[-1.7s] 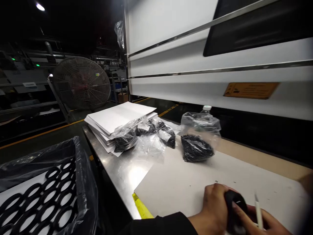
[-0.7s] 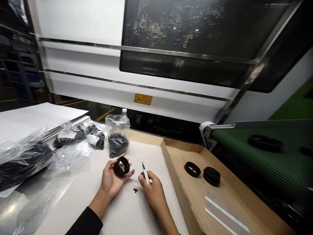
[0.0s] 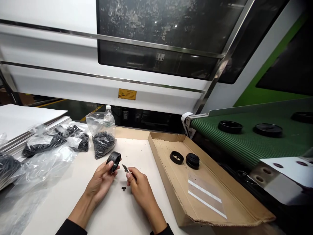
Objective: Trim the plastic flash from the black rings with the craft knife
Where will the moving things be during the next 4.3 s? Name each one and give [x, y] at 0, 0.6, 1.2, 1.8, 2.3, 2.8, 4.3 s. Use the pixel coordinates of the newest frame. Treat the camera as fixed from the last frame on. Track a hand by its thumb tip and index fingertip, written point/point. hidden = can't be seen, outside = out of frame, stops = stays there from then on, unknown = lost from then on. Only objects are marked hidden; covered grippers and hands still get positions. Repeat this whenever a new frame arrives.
white craft knife: [127, 172] hidden hidden hidden hidden hidden [124, 189]
black plastic ring: [114, 162] [123, 181] [129, 193] [127, 185] [127, 186] [126, 184] [93, 200]
left hand: [114, 162]/[116, 156] [127, 199]/[126, 163] [127, 180]/[129, 175] [135, 198]/[130, 171] [134, 198]/[131, 173] [133, 196]/[130, 171] [88, 229]/[95, 176]
right hand: [128, 172]/[125, 175] [125, 176]/[122, 184] [126, 182]/[119, 198] [127, 180]/[120, 189] [124, 183]/[117, 193] [124, 180]/[121, 191] [125, 179]/[119, 178]

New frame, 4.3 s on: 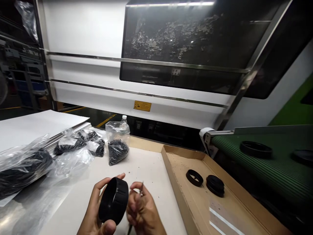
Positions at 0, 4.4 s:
white craft knife: [138, 199] [196, 162]
black plastic ring: [215, 183] [200, 179]
left hand: [112, 224]/[114, 180] [140, 184]/[140, 184]
right hand: [140, 189]/[133, 188] [190, 162]/[194, 164]

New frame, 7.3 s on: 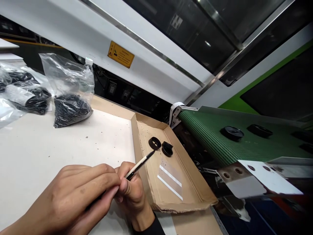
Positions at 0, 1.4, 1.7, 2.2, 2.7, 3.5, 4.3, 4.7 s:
white craft knife: [140, 164] [101, 172] [122, 158] [108, 166] [109, 157] [102, 157] [100, 155] [106, 155]
black plastic ring: [98, 201] [88, 169] [99, 169] [101, 174] [101, 172] [96, 175] [96, 175] [96, 171]
left hand: [111, 193]/[124, 193] [85, 139]/[85, 143] [101, 149]/[104, 145] [106, 157]/[107, 162] [103, 157]/[101, 166] [100, 159]/[96, 167] [98, 158]/[95, 168] unknown
right hand: [123, 182]/[121, 188] [88, 176]/[100, 153] [100, 172]/[106, 156] [108, 178]/[105, 157] [109, 176]/[104, 164] [109, 172]/[102, 168] [106, 166]/[101, 165] [107, 167]/[104, 155]

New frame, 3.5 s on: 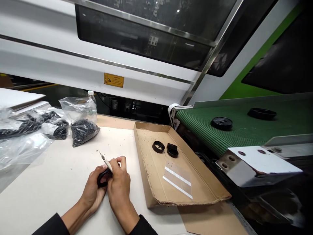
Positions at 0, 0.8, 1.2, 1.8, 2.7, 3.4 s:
white craft knife: [107, 163] [106, 162] [110, 161] [98, 175] [109, 169] [111, 158]
black plastic ring: [104, 177] [105, 177] [104, 174] [102, 163] [96, 158] [84, 152]
right hand: [114, 174]/[108, 171] [112, 170]/[108, 169] [113, 170]/[108, 161] [99, 177]/[94, 166] [101, 167]/[102, 168] [112, 160]/[108, 167]

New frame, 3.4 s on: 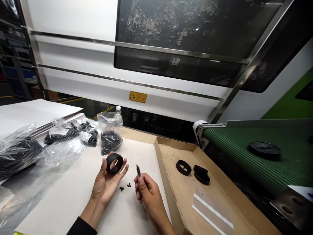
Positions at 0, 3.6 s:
black plastic ring: [114, 163] [143, 200]
left hand: [107, 159]/[113, 156] [142, 210]/[145, 186]

